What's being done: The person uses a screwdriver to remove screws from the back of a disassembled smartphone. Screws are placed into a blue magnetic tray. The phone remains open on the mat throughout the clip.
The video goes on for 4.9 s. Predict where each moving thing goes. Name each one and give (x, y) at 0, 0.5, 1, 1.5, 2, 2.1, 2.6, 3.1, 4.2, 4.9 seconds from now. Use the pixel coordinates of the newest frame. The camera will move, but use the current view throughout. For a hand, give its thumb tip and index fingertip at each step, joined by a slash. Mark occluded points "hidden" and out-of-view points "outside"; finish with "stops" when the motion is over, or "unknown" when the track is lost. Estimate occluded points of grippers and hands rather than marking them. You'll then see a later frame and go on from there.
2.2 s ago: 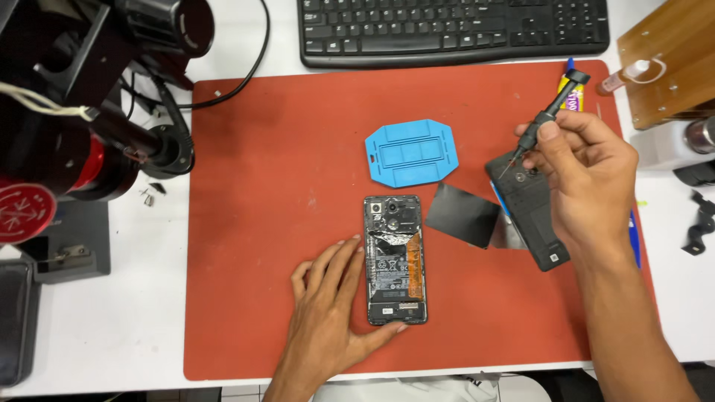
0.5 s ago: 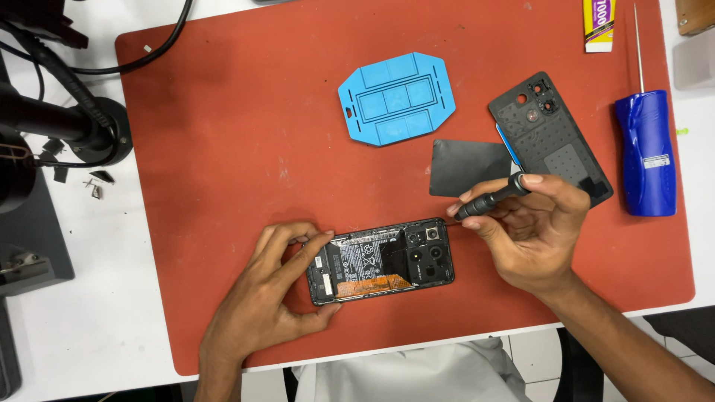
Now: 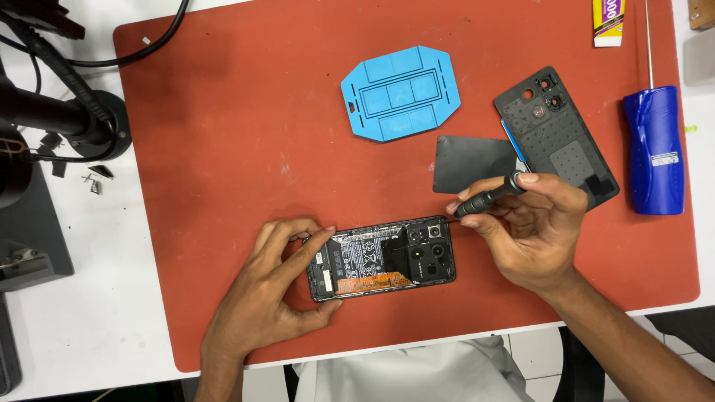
dark grey precision screwdriver: (485, 200) (471, 225) (482, 220) (474, 222) (472, 222) (473, 220) (475, 221) (472, 221) (477, 219) (478, 220)
right hand: (470, 218)/(524, 189) (443, 241)/(493, 225) (469, 229)/(505, 218) (465, 229)/(503, 222) (450, 242)/(499, 223) (452, 236)/(501, 220) (462, 229)/(501, 223) (451, 241)/(499, 223) (451, 240)/(506, 221) (455, 237)/(516, 223)

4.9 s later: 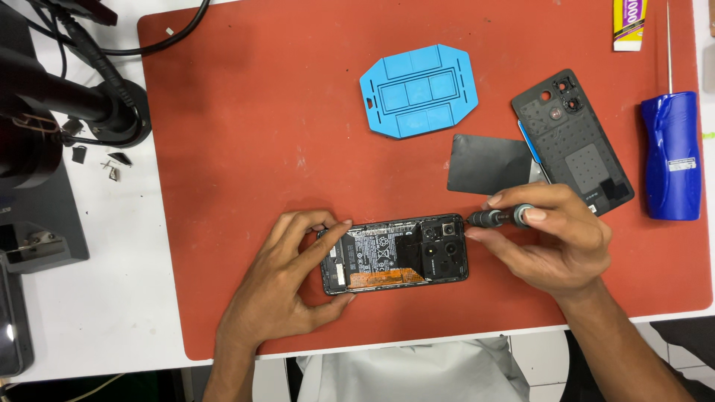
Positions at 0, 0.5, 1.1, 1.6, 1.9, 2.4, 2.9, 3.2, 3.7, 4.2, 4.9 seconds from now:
dark grey precision screwdriver: (496, 217) (497, 218) (494, 222) (497, 219) (495, 221) (507, 210) (538, 150) (504, 47) (477, 33) (478, 30) (472, 43)
tiny phone screw: hidden hidden hidden hidden hidden hidden (466, 191) (444, 107) (419, 90) (421, 83) (415, 97)
right hand: (471, 234)/(537, 220) (478, 228)/(534, 220) (469, 239)/(529, 223) (478, 230)/(531, 221) (469, 235)/(531, 223) (483, 225)/(552, 202) (521, 163)/(607, 114) (494, 55)/outside (465, 38)/outside (464, 35)/outside (455, 51)/(512, 4)

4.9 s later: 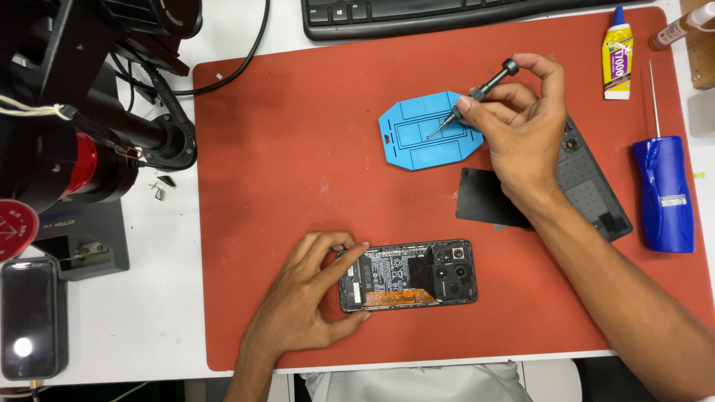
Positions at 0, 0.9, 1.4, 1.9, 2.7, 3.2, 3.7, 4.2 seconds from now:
dark grey precision screwdriver: (477, 94) (515, 230) (490, 232) (478, 241) (477, 239) (472, 243) (475, 238) (471, 243)
left hand: (367, 310)/(369, 244) (367, 310)/(368, 245) (368, 311)/(368, 246) (369, 310)/(367, 245) (368, 311)/(368, 245) (370, 312)/(368, 244) (377, 324)/(368, 249) (377, 320)/(368, 251)
right hand: (462, 100)/(511, 65) (499, 241)/(556, 218) (478, 241)/(523, 229) (463, 246)/(505, 240) (480, 244)/(502, 236) (457, 258)/(499, 248) (457, 252)/(499, 240) (465, 251)/(489, 237)

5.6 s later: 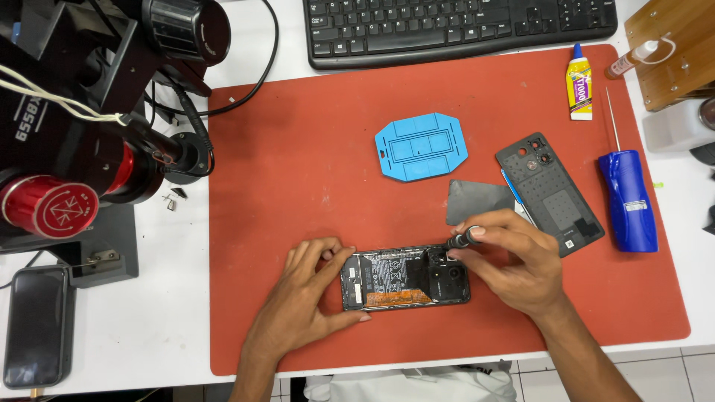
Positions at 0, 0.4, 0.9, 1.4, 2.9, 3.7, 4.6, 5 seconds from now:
dark grey precision screwdriver: (464, 239) (467, 231) (476, 231) (477, 228) (482, 225) (497, 142) (483, 106) (505, 227)
opened smartphone with exposed battery: (404, 277) (410, 273) (417, 267) stops
tiny phone screw: hidden hidden hidden hidden hidden (454, 182) (423, 142) (423, 142)
left hand: (370, 319)/(355, 251) (376, 308)/(360, 248) (386, 301)/(365, 241) (340, 256)/(344, 240) (341, 254)/(349, 240) (340, 259)/(346, 243) (342, 263)/(345, 246) (378, 306)/(355, 239)
right hand: (450, 254)/(476, 236) (460, 246)/(476, 222) (465, 246)/(494, 228) (462, 246)/(496, 222) (468, 243)/(499, 215) (479, 162)/(532, 109) (468, 122)/(514, 69) (493, 242)/(538, 209)

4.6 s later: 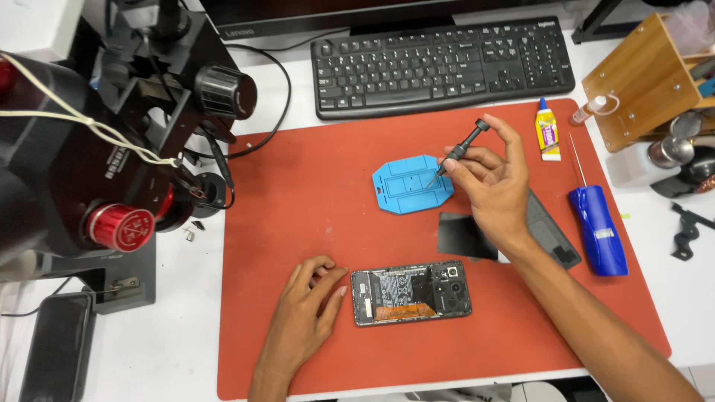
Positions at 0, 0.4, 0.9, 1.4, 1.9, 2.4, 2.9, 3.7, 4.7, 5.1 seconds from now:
dark grey precision screwdriver: (459, 151) (484, 253) (477, 275) (480, 275) (480, 288) (481, 293) (475, 296) (472, 290) (464, 292) (466, 292)
left hand: (343, 289)/(345, 273) (376, 330)/(354, 267) stops
right hand: (448, 164)/(482, 122) (476, 267)/(510, 236) (470, 290)/(495, 263) (473, 290)/(499, 263) (460, 299)/(501, 280) (489, 296)/(500, 292) (474, 302)/(495, 295) (459, 311)/(485, 282) (459, 303)/(473, 287) (459, 303)/(479, 284)

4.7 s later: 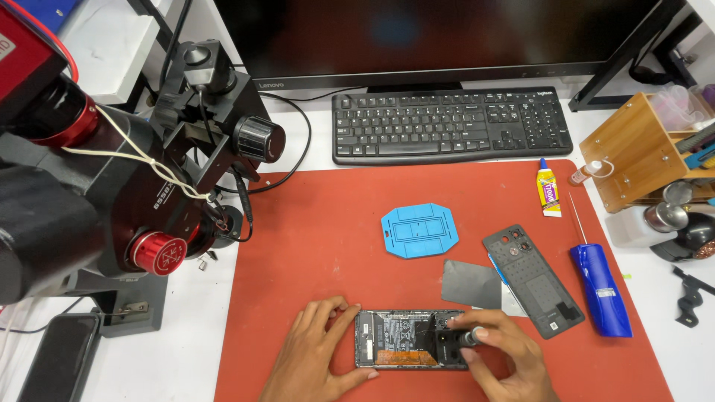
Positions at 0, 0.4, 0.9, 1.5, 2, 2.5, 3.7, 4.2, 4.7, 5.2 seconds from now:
dark grey precision screwdriver: (469, 338) (471, 338) (473, 336) (476, 333) (476, 337) (479, 332) (446, 192) (445, 192) (509, 292) (499, 337)
right hand: (464, 350)/(478, 333) (464, 350)/(484, 331) (460, 354)/(485, 330) (473, 348)/(490, 328) (467, 351)/(490, 329) (467, 348)/(493, 325) (437, 199)/(459, 166) (438, 197)/(461, 165) (497, 305)/(536, 271) (489, 347)/(524, 321)

